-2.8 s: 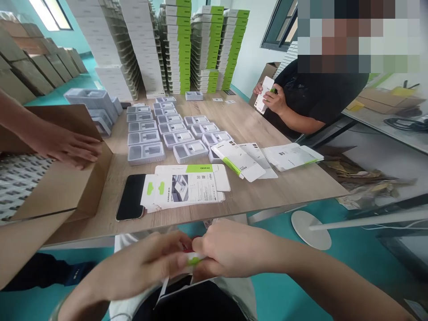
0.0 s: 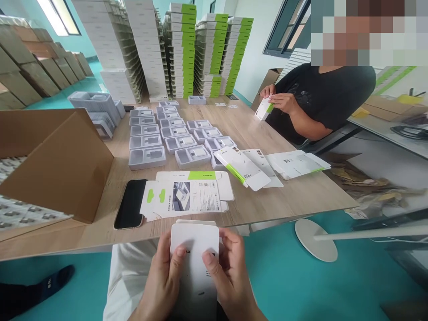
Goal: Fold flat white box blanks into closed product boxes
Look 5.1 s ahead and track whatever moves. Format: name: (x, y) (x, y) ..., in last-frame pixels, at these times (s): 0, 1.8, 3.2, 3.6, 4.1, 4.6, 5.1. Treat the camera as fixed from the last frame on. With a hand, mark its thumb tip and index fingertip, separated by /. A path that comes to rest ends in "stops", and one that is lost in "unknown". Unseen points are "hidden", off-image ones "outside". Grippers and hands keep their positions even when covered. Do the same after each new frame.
white and green product box: (195, 267) (193, 270) (186, 272) (185, 274) (187, 275) (188, 277) (191, 281)
left hand: (182, 241)/(186, 237) (174, 253)/(185, 250) (176, 256)/(174, 234) (178, 261)/(176, 240) (180, 259)/(178, 240) (179, 258)/(176, 237) (188, 263)/(183, 247)
right hand: (208, 251)/(205, 234) (192, 272)/(186, 241) (194, 264)/(195, 240) (193, 268)/(194, 240) (206, 256)/(195, 239) (215, 242)/(194, 239) (212, 248)/(200, 253)

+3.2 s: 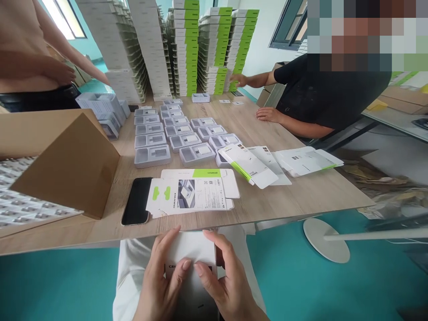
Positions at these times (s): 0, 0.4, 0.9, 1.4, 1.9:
white and green product box: (192, 267) (191, 270) (193, 271) (193, 272) (196, 277)
left hand: (181, 252)/(179, 230) (184, 257)/(181, 236) (185, 255)/(183, 236) (185, 254)/(182, 233) (194, 259)/(189, 243)
right hand: (199, 261)/(200, 236) (198, 264)/(199, 237) (212, 253)/(201, 236) (220, 239)/(200, 236) (218, 245)/(206, 249)

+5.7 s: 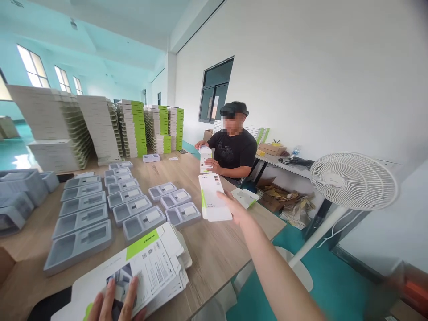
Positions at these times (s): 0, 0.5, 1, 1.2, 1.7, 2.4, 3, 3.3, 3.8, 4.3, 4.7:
white and green product box: hidden hidden (121, 274) (122, 263) (139, 254) outside outside outside outside outside outside
white and green product box: (214, 196) (188, 201) stops
stack of flat box blanks: hidden hidden (142, 266) (136, 257) (123, 259) stops
right hand: (213, 193)/(211, 193) (200, 189)/(203, 184) (179, 261)/(180, 239) (161, 283)/(163, 242) (173, 266)/(188, 232) outside (161, 296)/(156, 273) (154, 308)/(159, 302) outside outside/(155, 273) outside/(152, 308)

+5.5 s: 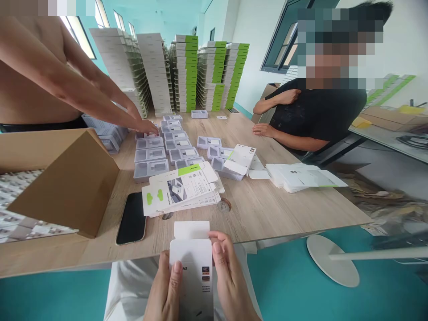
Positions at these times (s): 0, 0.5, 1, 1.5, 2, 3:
white and green product box: (192, 272) (198, 284) (188, 291) (180, 299) (184, 302) (197, 295)
left hand: (174, 250)/(184, 249) (205, 287)/(171, 248) (198, 308)/(173, 252) (187, 287)/(164, 247) (192, 302)/(166, 255) (201, 300)/(180, 249)
right hand: (217, 236)/(204, 236) (212, 265)/(185, 240) (209, 275)/(177, 252) (199, 272)/(165, 264) (215, 300)/(178, 301) (200, 283)/(197, 296)

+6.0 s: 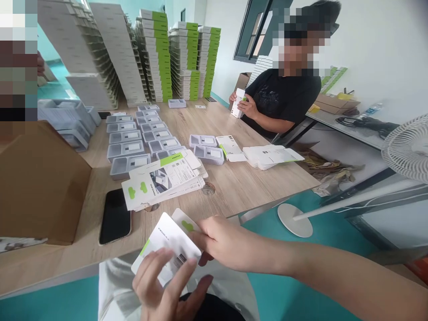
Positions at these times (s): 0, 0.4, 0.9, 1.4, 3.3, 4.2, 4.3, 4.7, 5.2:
white and green product box: (171, 248) (177, 261) (191, 293) (195, 298) (189, 281) (184, 283) (189, 282) (189, 280) (188, 272)
left hand: (188, 261)/(188, 262) (159, 250)/(149, 209) unknown
right hand: (184, 238)/(199, 256) (183, 249)/(200, 264) (197, 302)/(194, 260) (202, 302)/(202, 271) (201, 251)/(207, 245) (210, 259)/(200, 260) (205, 266)/(199, 257) (193, 266)/(195, 253) (210, 243)/(201, 225)

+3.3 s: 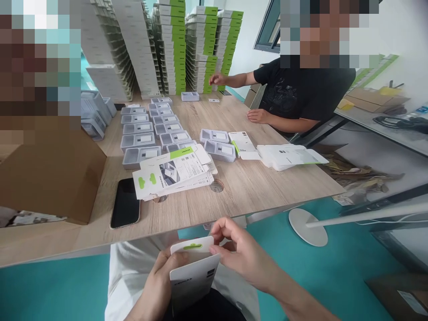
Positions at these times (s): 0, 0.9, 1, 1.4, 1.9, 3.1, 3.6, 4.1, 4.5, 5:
white and green product box: (193, 272) (188, 275) (193, 274) (193, 272) (192, 264) (186, 267) (186, 265) (180, 223) (181, 222) (182, 206)
right hand: (206, 245)/(213, 240) (215, 255)/(205, 254) (210, 261)/(203, 251) (197, 258)/(200, 246) (216, 239)/(208, 220) (189, 262)/(189, 240) (194, 258)/(187, 252) (190, 224)/(184, 220) (203, 222)/(194, 217) (205, 201)/(205, 199)

